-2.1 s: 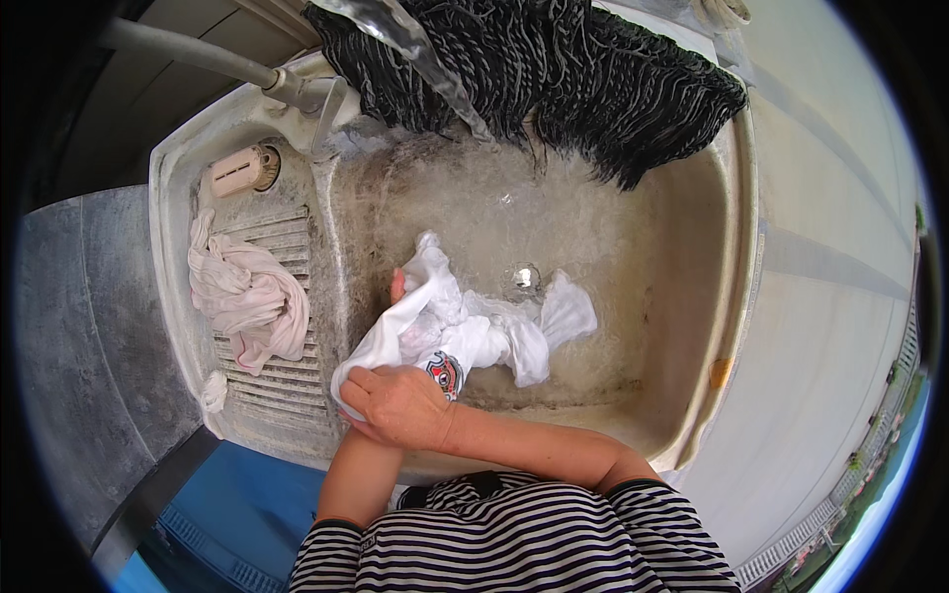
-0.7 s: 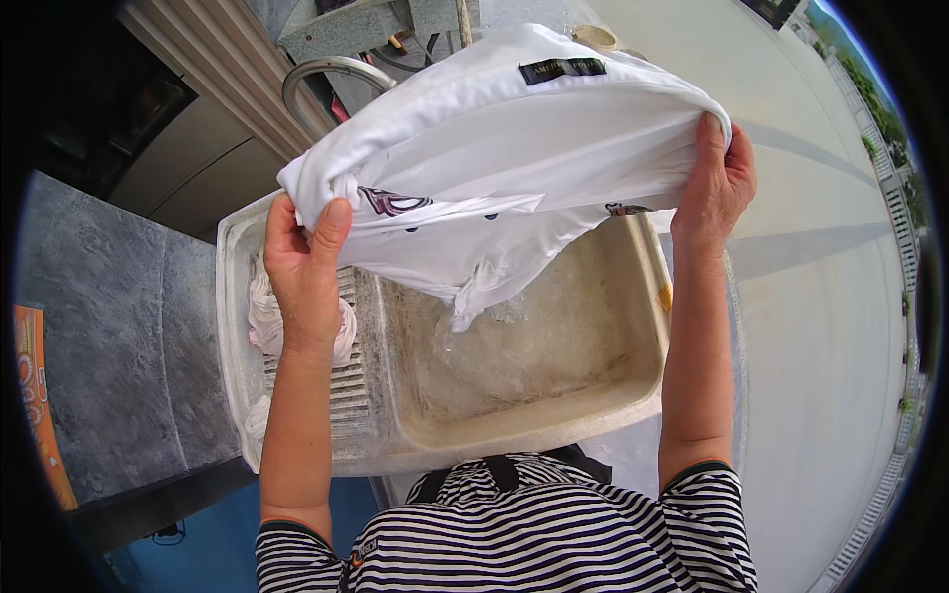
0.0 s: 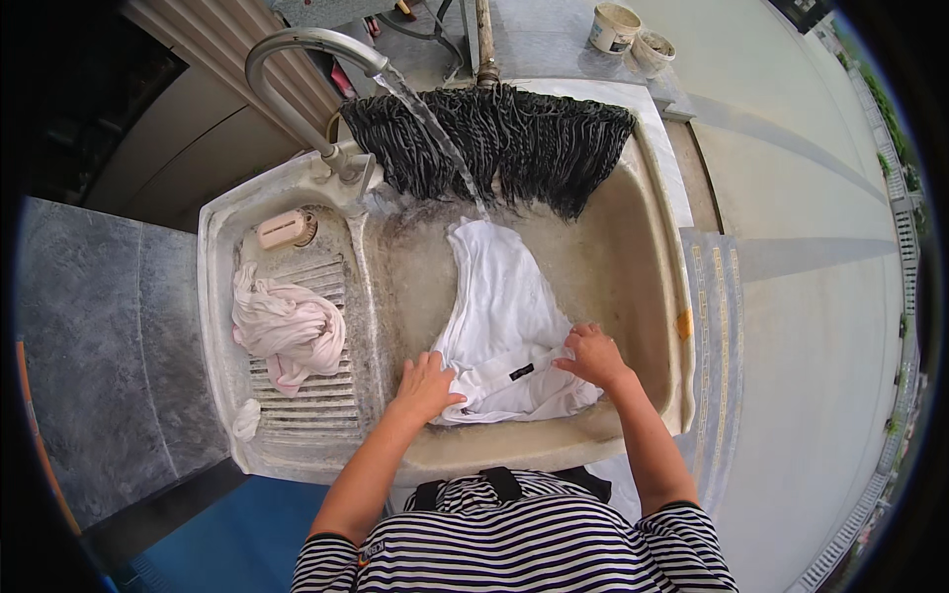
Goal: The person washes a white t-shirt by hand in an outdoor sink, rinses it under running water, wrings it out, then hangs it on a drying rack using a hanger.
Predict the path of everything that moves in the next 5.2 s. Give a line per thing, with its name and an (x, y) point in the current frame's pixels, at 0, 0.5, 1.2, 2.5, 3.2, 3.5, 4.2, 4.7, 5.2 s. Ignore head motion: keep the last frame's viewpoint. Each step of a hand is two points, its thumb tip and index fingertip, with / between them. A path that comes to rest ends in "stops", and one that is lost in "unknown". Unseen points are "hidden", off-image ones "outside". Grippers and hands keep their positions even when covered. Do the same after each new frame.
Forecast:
white t-shirt: (504, 329) (509, 321) (469, 294) (495, 285) (490, 304) (485, 316) (488, 300) (482, 248) (518, 318)
left hand: (463, 395)/(456, 366) (464, 296)/(450, 281) (434, 258)/(474, 255) (432, 257)/(409, 237) (416, 275)/(439, 275) (441, 282)/(467, 271) (440, 268)/(470, 265) (261, 235)/(274, 228) (456, 414)/(441, 403)
right hand: (563, 357)/(568, 337) (547, 294)/(550, 294) (418, 337)/(428, 325) (578, 277)/(584, 264) (441, 326)/(450, 318) (439, 271)/(451, 272) (418, 325)/(431, 314) (630, 184)/(662, 196) (606, 375)/(614, 368)

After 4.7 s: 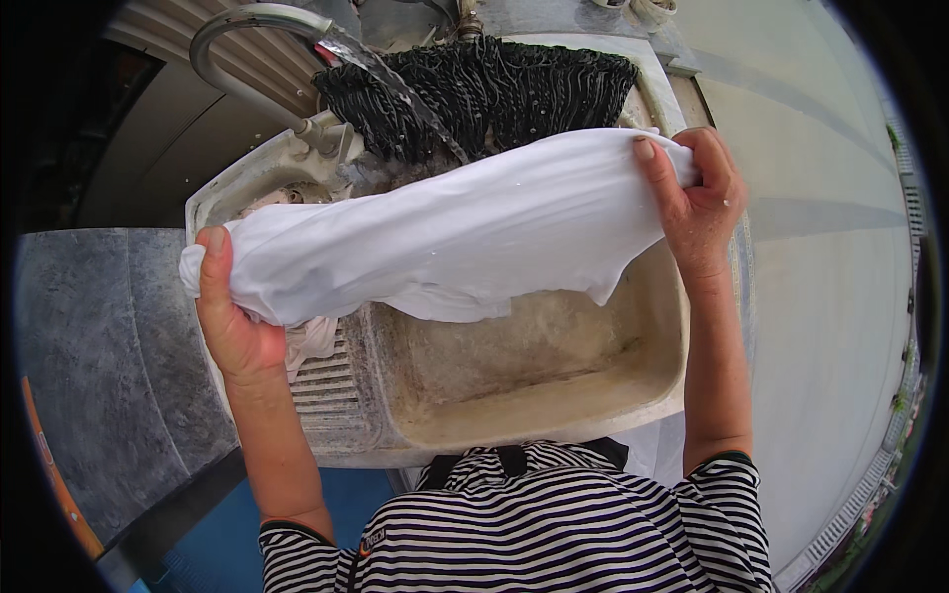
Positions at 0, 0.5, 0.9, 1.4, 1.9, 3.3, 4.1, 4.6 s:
white t-shirt: (452, 230) (515, 294) (511, 299) (493, 295) (476, 285) (494, 299) (502, 281) (496, 272)
left hand: (214, 239)/(230, 228) (450, 400)/(434, 388) (471, 286)/(453, 255) (474, 249)/(490, 246) (413, 242)/(448, 233) (431, 275)/(415, 257) (454, 245)/(445, 249) (448, 237)/(480, 233)
right hand: (635, 144)/(674, 158) (613, 352)/(621, 345) (561, 270)/(580, 230) (453, 256)/(465, 254) (459, 279)/(467, 262) (506, 265)/(510, 253) (520, 239)/(528, 232) (415, 283)/(429, 277)

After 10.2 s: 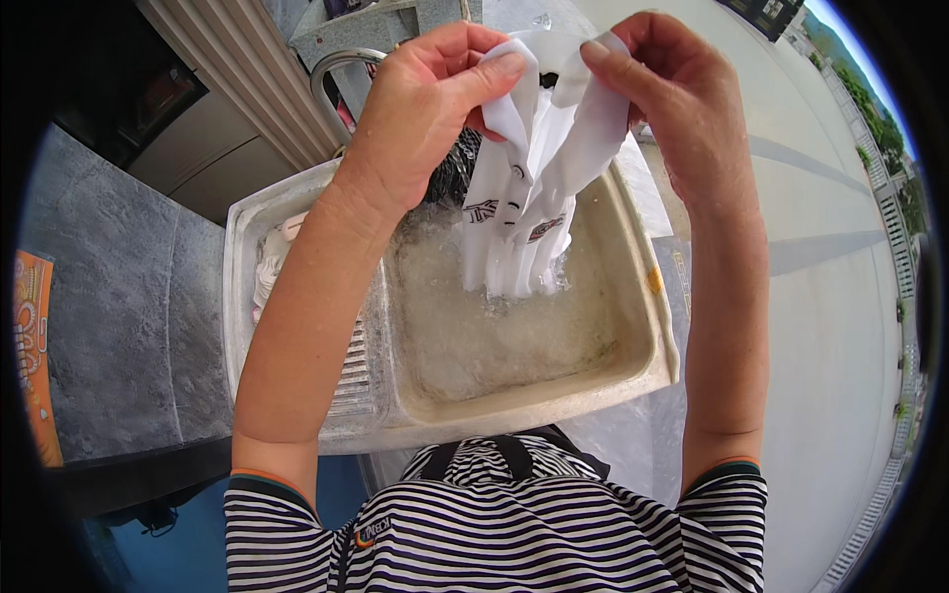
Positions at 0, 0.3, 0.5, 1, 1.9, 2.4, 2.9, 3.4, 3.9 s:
white t-shirt: (534, 170) (543, 138) (526, 280) (581, 233) (511, 281) (501, 252) (492, 252) (488, 264) (483, 268)

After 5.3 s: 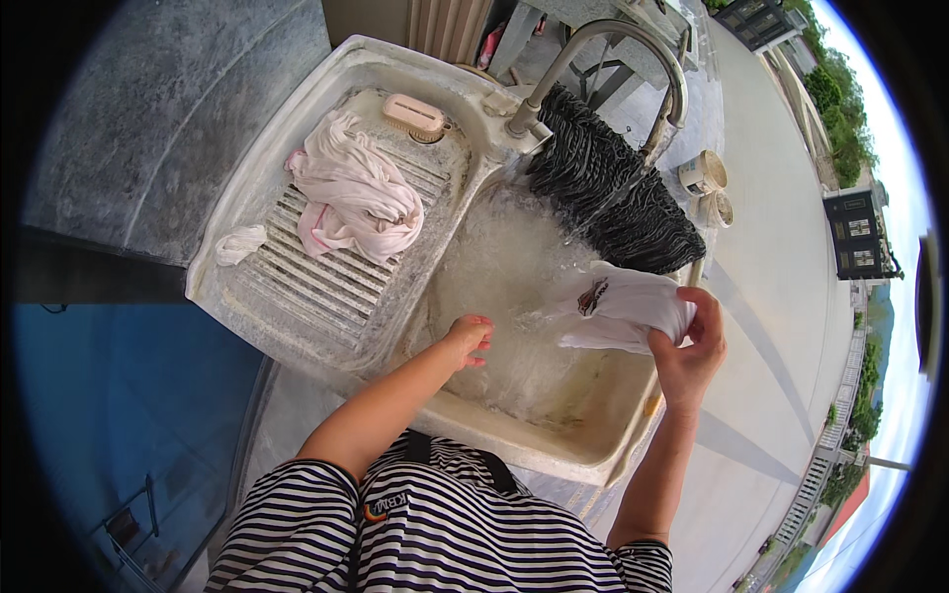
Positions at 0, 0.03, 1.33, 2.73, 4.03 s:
white t-shirt: (626, 308) (637, 311) (538, 307) (559, 297) (449, 230)
left hand: (497, 324)/(491, 325) (504, 325)/(497, 328) (458, 317)/(458, 320) (553, 245)/(568, 251) (442, 186)/(442, 182)
right hand: (658, 332)/(679, 295) (678, 337)/(703, 298) (532, 355)/(553, 343) (605, 319)/(594, 314) (571, 242)/(600, 198)

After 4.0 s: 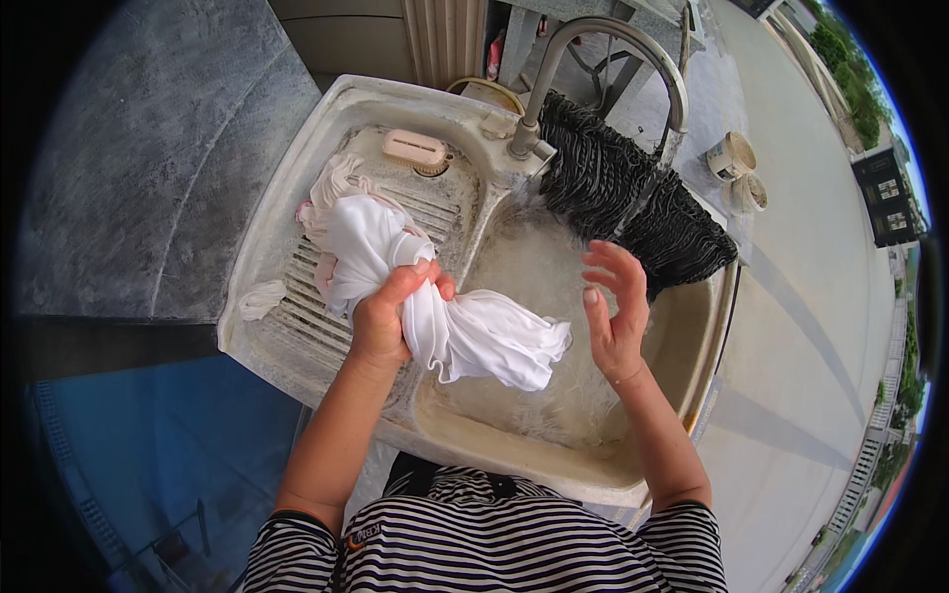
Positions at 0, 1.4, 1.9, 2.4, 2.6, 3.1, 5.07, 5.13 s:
white t-shirt: (433, 308) (578, 334) (584, 330) (589, 323) (583, 331) (601, 326) (554, 392) (560, 394)
left hand: (419, 266)/(422, 258) (551, 286)/(551, 285) (602, 352)/(594, 361) (596, 314)/(588, 329) (603, 294)/(598, 300) (635, 392)/(646, 361) (582, 354)/(577, 366) (587, 360)/(579, 371)
right hand: (568, 300)/(600, 246) (611, 358)/(648, 328) (516, 436)/(522, 416) (558, 423)/(569, 401) (587, 429)/(653, 376) (635, 368)/(583, 347) (596, 403)/(598, 375) (590, 391)/(592, 366)

